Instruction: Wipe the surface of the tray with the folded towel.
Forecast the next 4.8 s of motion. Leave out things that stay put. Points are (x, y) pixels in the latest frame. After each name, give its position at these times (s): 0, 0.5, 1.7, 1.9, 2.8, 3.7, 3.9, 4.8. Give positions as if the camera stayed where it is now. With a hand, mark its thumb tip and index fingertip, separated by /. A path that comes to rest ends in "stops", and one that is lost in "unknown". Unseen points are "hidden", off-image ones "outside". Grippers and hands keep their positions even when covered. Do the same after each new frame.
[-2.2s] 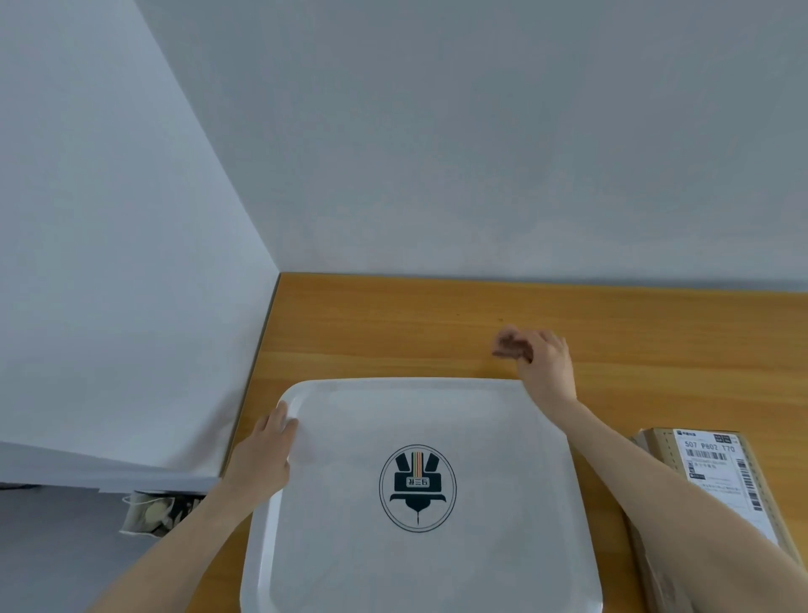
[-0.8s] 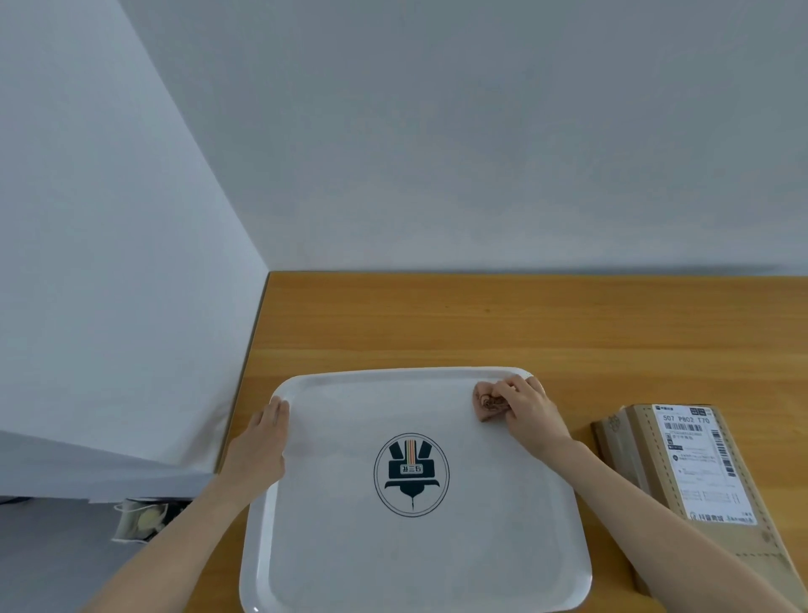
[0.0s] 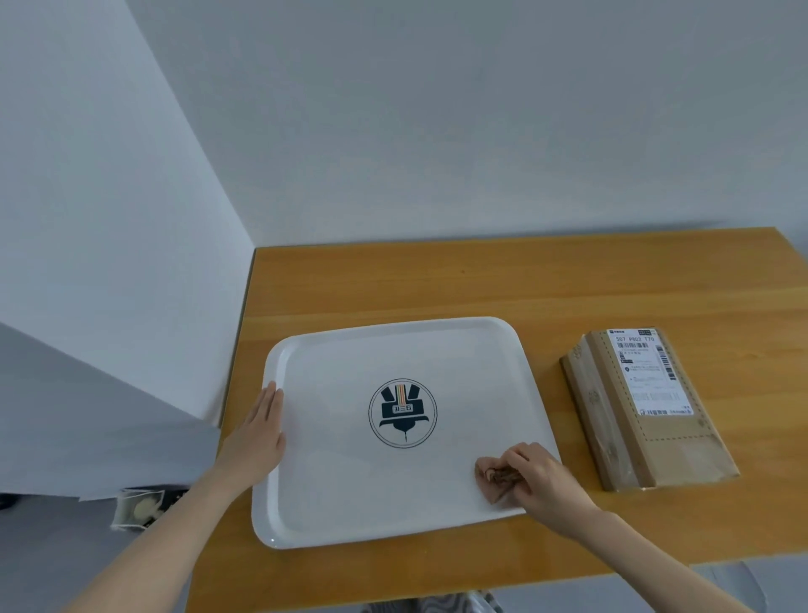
small pinkish-brown folded towel: (494, 479) (409, 508) (473, 469) (483, 494) (493, 495) (439, 506) (386, 513) (384, 485)
left hand: (284, 422)/(275, 377) (276, 444)/(264, 396) (274, 452)/(277, 407) (272, 452)/(276, 412) (269, 453)/(277, 419) (268, 454)/(275, 417) (267, 456)/(275, 420) (270, 452)/(278, 410)
right hand: (525, 482)/(503, 470) (432, 493)/(415, 482) (506, 470)/(478, 459) (507, 477)/(483, 480) (509, 480)/(499, 494) (458, 493)/(436, 492) (412, 505)/(389, 501) (402, 502)/(393, 470)

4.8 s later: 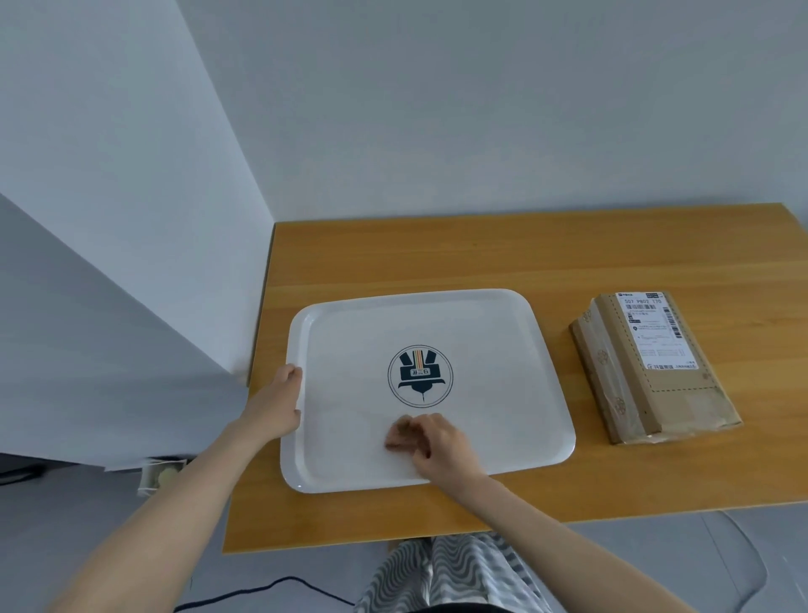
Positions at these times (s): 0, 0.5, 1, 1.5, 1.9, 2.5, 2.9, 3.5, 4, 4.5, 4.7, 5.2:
small pinkish-brown folded towel: (403, 435) (310, 461) (328, 344) (476, 305) (433, 309) (469, 311) (404, 322) (473, 321) (357, 417) (500, 342) (447, 347) (329, 463)
left hand: (295, 407)/(300, 369) (284, 383)/(289, 388) (285, 360)/(292, 349) (306, 334)/(300, 298) (311, 323)/(310, 309) (314, 327)/(310, 307) (313, 337)/(308, 300) (309, 380)/(299, 340) (309, 400)/(298, 356) (310, 397)/(299, 354) (309, 400)/(299, 355) (297, 396)/(298, 352)
right hand: (420, 449)/(410, 421) (350, 472)/(320, 458) (355, 343)/(331, 323) (498, 316)/(476, 299) (441, 328)/(435, 305) (495, 327)/(473, 308) (420, 341)/(401, 324) (495, 333)/(480, 309) (390, 430)/(369, 420) (518, 354)/(516, 339) (469, 360)/(454, 340) (351, 453)/(321, 437)

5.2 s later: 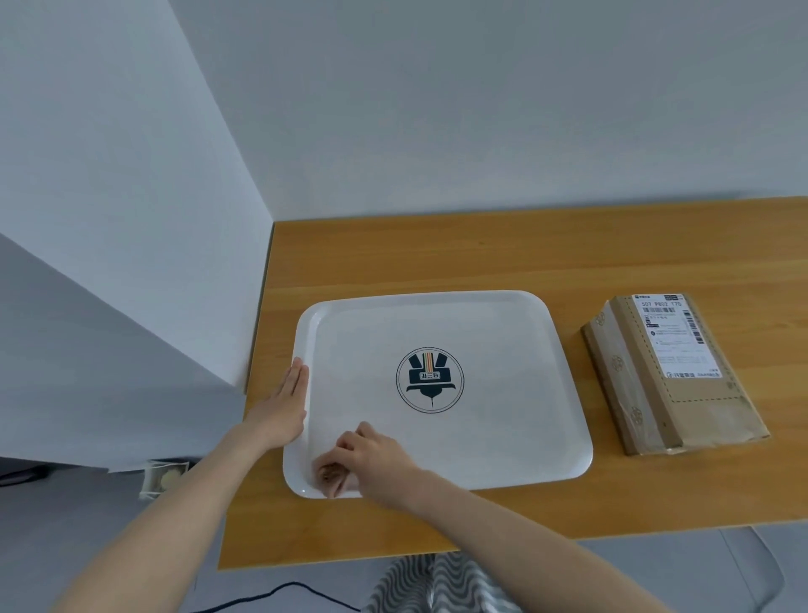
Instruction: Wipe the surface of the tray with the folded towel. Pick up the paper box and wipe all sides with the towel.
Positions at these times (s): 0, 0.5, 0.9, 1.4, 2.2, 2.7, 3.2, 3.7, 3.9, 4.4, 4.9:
small pinkish-brown folded towel: (331, 476) (509, 467) (522, 424) (491, 304) (321, 365) (375, 437) (523, 410) (539, 400) (589, 374) (783, 345) (747, 380)
left hand: (299, 404)/(300, 358) (299, 406)/(308, 354) (307, 392)/(304, 348) (311, 345)/(302, 314) (297, 342)/(298, 313) (299, 379)/(295, 337) (297, 396)/(296, 353) (336, 393)/(340, 357) (403, 382)/(400, 348) (572, 373)/(570, 342) (622, 384)/(610, 359)
right hand: (354, 466)/(323, 448) (541, 476)/(503, 456) (555, 427)/(525, 411) (513, 320)/(508, 301) (348, 359)/(308, 352) (407, 427)/(374, 425) (554, 420)/(531, 402) (540, 396)/(535, 389) (584, 372)/(581, 362) (781, 342)/(782, 335) (746, 385)/(744, 376)

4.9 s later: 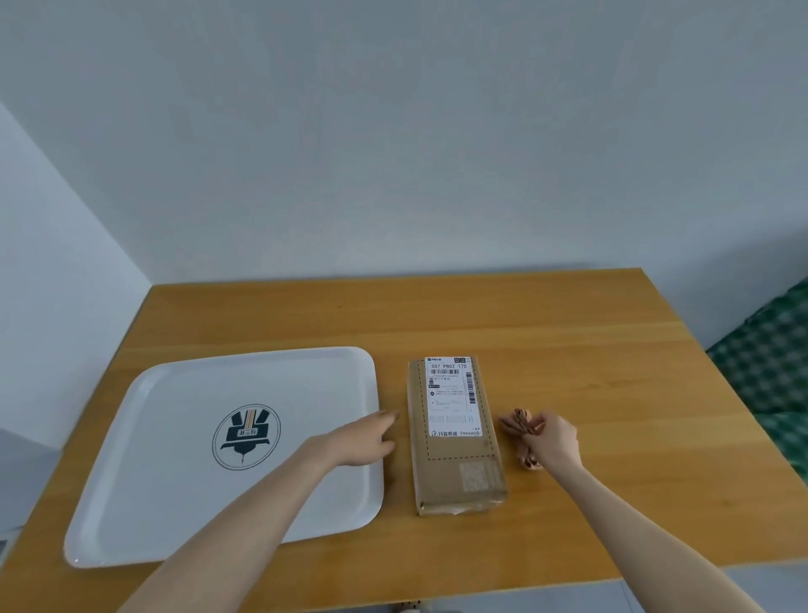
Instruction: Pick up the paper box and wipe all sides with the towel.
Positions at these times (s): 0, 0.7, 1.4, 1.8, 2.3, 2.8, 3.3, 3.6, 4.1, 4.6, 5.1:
small pinkish-brown folded towel: (523, 436) (524, 436) (524, 436) (524, 436) (514, 435) (523, 422) (431, 341) (307, 265) (230, 268) (165, 277) (130, 307)
taped cardboard box with shipping label: (454, 434) (447, 431) (408, 370) (407, 354) (394, 348) (371, 354) (297, 363) (261, 358) (201, 353) (169, 363) (167, 346)
left hand: (397, 441)/(404, 416) (427, 405)/(422, 397) (430, 346)/(347, 322) (425, 355)/(353, 281) (417, 353)/(339, 284) (352, 347)/(321, 309) (254, 357)/(292, 352) (205, 345)/(262, 343) (163, 346)/(170, 262) (133, 344)/(117, 256) (101, 322)/(115, 262)
right hand: (532, 441)/(529, 432) (482, 394)/(461, 402) (416, 340)/(417, 322) (538, 368)/(541, 354) (517, 429)/(520, 430) (523, 410)/(533, 406) (430, 329)/(435, 303) (327, 270)/(331, 222) (271, 252)/(261, 215) (231, 286)/(210, 249) (208, 310)/(180, 275)

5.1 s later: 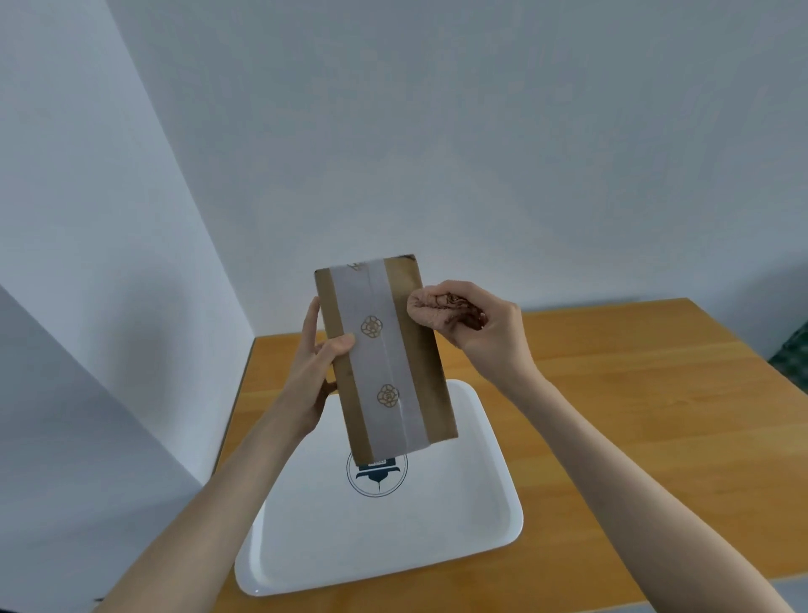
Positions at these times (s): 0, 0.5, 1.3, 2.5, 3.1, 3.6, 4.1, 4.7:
small pinkish-brown folded towel: (441, 310) (435, 344) (429, 376) (446, 348) (448, 365) (456, 356) (483, 301) (484, 298)
taped cardboard box with shipping label: (385, 359) (382, 350) (345, 327) (340, 315) (346, 340) (352, 364) (406, 357) (396, 343)
left hand: (359, 336)/(332, 297) (358, 327)/(328, 285) (322, 309)/(311, 283) (298, 302)/(330, 296) unknown
right hand: (437, 323)/(429, 295) (454, 350)/(420, 331) (448, 382)/(416, 367) (444, 336)/(444, 309) (437, 362)/(431, 330) (443, 344)/(434, 332) (473, 300)/(458, 279) (484, 308)/(463, 284)

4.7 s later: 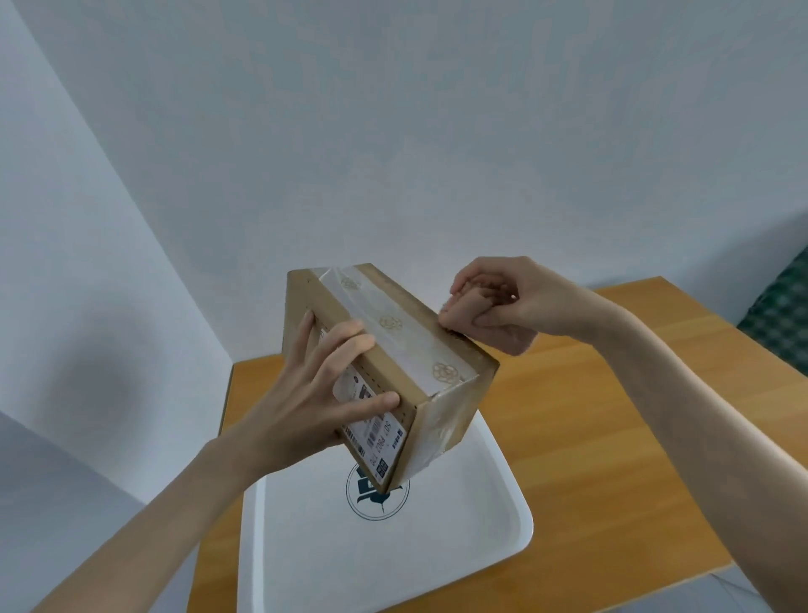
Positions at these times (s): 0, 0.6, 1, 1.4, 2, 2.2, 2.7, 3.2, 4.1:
small pinkish-brown folded towel: (484, 317) (442, 286) (457, 335) (476, 325) (435, 347) (431, 334) (431, 342) (419, 336) (376, 323)
taped cardboard box with shipping label: (389, 368) (430, 399) (370, 376) (350, 362) (349, 340) (347, 349) (348, 352) (353, 388) (333, 370)
left hand: (373, 414)/(408, 369) (403, 425)/(455, 419) (355, 415)/(390, 382) (350, 418)/(351, 331) (346, 413)/(289, 302) (355, 416)/(289, 312) (352, 417)/(289, 312) (344, 419)/(308, 340) (271, 351)/(319, 355)
right hand: (478, 319)/(454, 297) (447, 284)/(425, 265) (460, 334)/(432, 320) (470, 321)/(460, 291) (437, 355)/(421, 336) (435, 334)/(420, 320) (436, 336)/(416, 319) (408, 327)/(404, 301) (366, 324)/(361, 300)

